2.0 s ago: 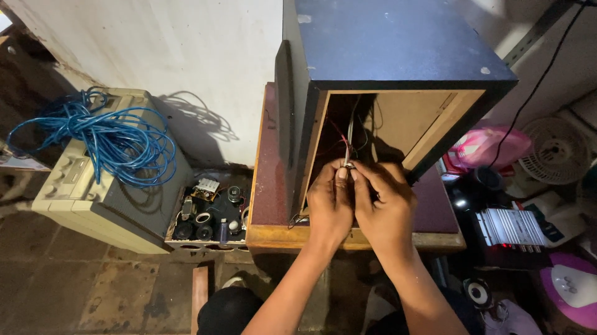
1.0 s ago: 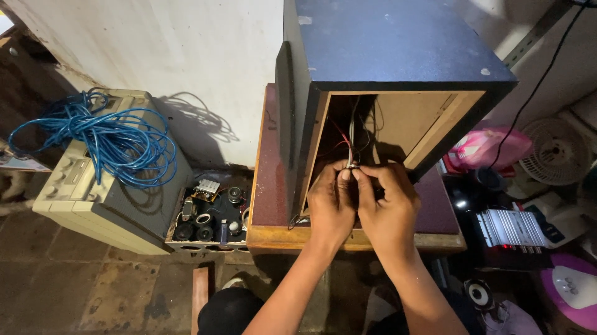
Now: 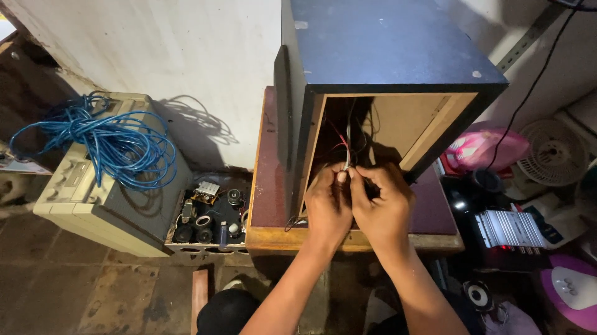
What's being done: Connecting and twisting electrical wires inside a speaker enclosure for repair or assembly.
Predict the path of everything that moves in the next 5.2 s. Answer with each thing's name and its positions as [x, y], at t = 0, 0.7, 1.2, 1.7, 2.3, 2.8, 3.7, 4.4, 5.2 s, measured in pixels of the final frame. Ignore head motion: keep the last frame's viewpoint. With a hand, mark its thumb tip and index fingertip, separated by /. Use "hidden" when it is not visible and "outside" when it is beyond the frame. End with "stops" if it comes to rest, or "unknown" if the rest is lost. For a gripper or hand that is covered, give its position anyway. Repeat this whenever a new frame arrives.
silver utility knife: hidden hidden hidden hidden hidden [430, 171] [436, 183] [369, 185] [364, 180]
right hand: [353, 169]/[357, 171] [354, 172]/[357, 171] [363, 175]/[364, 171] [361, 182]/[359, 177] [426, 199]/[421, 198] [437, 164]/[443, 154] [438, 205]/[442, 170] [370, 197]/[367, 174] [363, 192]/[360, 173]

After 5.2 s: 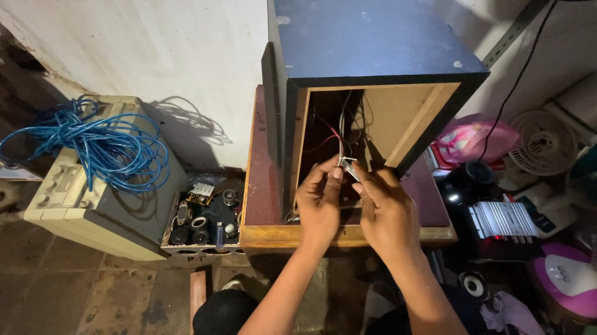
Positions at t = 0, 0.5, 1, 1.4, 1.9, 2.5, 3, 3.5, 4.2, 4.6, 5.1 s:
silver utility knife: [354, 174] [354, 172] [352, 172] [352, 171] [356, 171] [352, 172] [354, 172] [349, 173] [354, 170] [342, 171] [342, 168]
left hand: [341, 170]/[345, 153] [340, 170]/[344, 157] [338, 171]/[341, 155] [333, 168]/[345, 153] [344, 173]/[349, 166] [345, 175]/[344, 181] [344, 171]/[349, 177] [339, 173]/[345, 177] [326, 171]/[344, 180] [332, 172]/[342, 169] [330, 174]/[343, 168]
right hand: [354, 186]/[350, 167] [357, 185]/[352, 167] [353, 180]/[353, 164] [346, 181]/[350, 173] [360, 183]/[353, 169] [359, 178]/[349, 181] [360, 177]/[351, 169] [351, 181]/[348, 175] [357, 181]/[351, 175] [346, 183]/[339, 174] [349, 181]/[343, 172]

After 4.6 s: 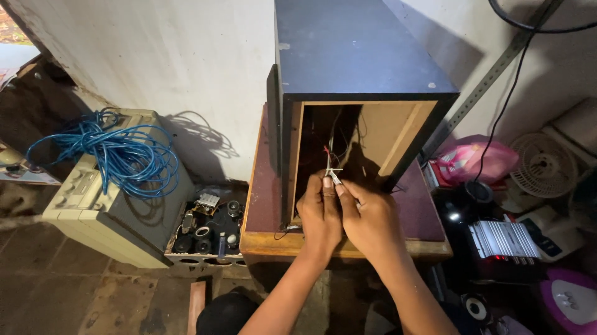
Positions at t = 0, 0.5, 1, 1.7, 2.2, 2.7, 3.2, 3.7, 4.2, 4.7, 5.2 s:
silver utility knife: [337, 180] [337, 178] [343, 176] [342, 178] [339, 180] [343, 177] [336, 179] [339, 178] [344, 176] [347, 179] [347, 170]
left hand: [326, 180]/[336, 178] [325, 181]/[336, 177] [334, 180]/[339, 173] [332, 179]/[338, 184] [328, 178]/[333, 189] [318, 175]/[332, 196] [325, 179]/[333, 172] [329, 180]/[334, 172] [336, 179]/[341, 175] [338, 177]/[340, 193] [321, 176]/[342, 179]
right hand: [340, 191]/[333, 183] [343, 190]/[338, 181] [346, 186]/[342, 179] [346, 185]/[339, 179] [341, 186]/[333, 181] [344, 182]/[343, 169] [341, 190]/[338, 183] [341, 187]/[338, 180] [350, 185]/[340, 176] [349, 185]/[338, 178] [352, 180]/[345, 173]

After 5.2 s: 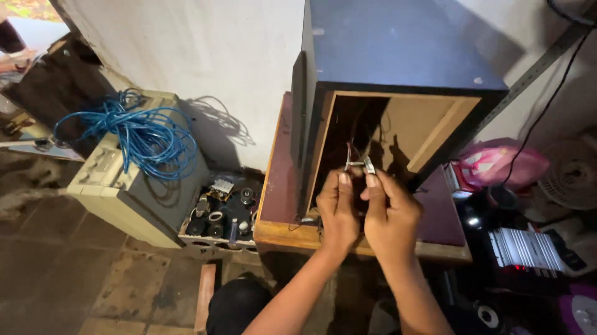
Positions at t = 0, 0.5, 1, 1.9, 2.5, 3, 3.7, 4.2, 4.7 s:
bundle of red, white and black speaker wires: [349, 155] [359, 153] stops
silver utility knife: [369, 167] [365, 180] [377, 184] [381, 172] [370, 177] [371, 177] [386, 162] [388, 175] [384, 180]
short white wire tie: [354, 164] [363, 164] [359, 165] [368, 167] stops
left hand: [341, 172]/[363, 176] [350, 169]/[360, 159] [352, 168]/[363, 158] [354, 172]/[363, 163] [357, 173]/[360, 161] [356, 175]/[361, 163] [359, 176]/[364, 171] [363, 173]/[368, 165] [366, 168]/[372, 166]
right hand: [374, 177]/[367, 170] [361, 185]/[358, 171] [361, 167]/[359, 160] [388, 179]/[375, 185] [373, 186]/[372, 172] [375, 184]/[372, 172] [386, 172]/[389, 166] [380, 186]/[377, 181] [378, 171]/[372, 168]

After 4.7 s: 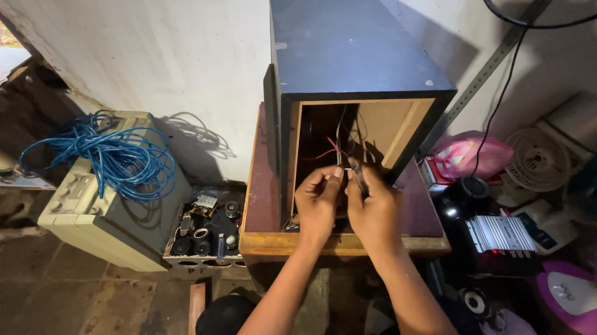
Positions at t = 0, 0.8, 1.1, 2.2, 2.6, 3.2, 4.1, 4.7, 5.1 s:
bundle of red, white and black speaker wires: [339, 157] [335, 157] [328, 158] [328, 171] [325, 170] [319, 175] [342, 185] stops
silver utility knife: [360, 181] [377, 186] [439, 223] [416, 211] stops
short white wire tie: [347, 169] [361, 162] [405, 186] hidden hidden hidden hidden hidden hidden
left hand: [343, 170]/[349, 168] [329, 168]/[341, 171] [325, 170]/[337, 174] [327, 188]/[335, 183] [324, 189]/[335, 184] [317, 190]/[328, 186] [371, 235]/[353, 192] [410, 311]/[401, 324] [388, 320]/[377, 308]
right hand: [354, 173]/[348, 170] [369, 171]/[362, 170] [414, 195]/[412, 186] [414, 179]/[414, 170] [351, 176]/[352, 159] [369, 166]/[370, 150] [394, 211]/[395, 177] [429, 189]/[439, 166] [416, 191]/[418, 178]

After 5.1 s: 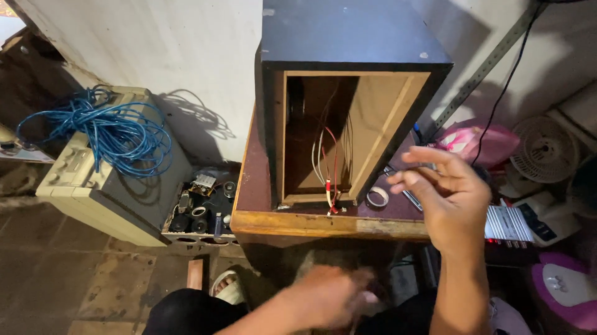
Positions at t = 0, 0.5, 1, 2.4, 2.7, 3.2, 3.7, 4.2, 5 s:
bundle of red, white and black speaker wires: [326, 167] [326, 169] [334, 175] [335, 170] [334, 161] [334, 169] [322, 174] [326, 164] [342, 175]
left hand: [372, 301]/[362, 288] [339, 199]/[327, 191] [342, 198]/[337, 195] [350, 189]/[352, 182] [352, 190]/[337, 184] [298, 191]/[288, 213] [319, 212]/[324, 215] [329, 188]/[340, 196] [319, 167]/[332, 177]
right hand: [407, 173]/[410, 159] [370, 206]/[382, 188] [343, 220]/[343, 205] [343, 221]/[331, 210] [320, 227]/[312, 217] [302, 229]/[297, 224] [318, 244]/[320, 240] [354, 250]/[352, 253] [399, 237]/[395, 239]

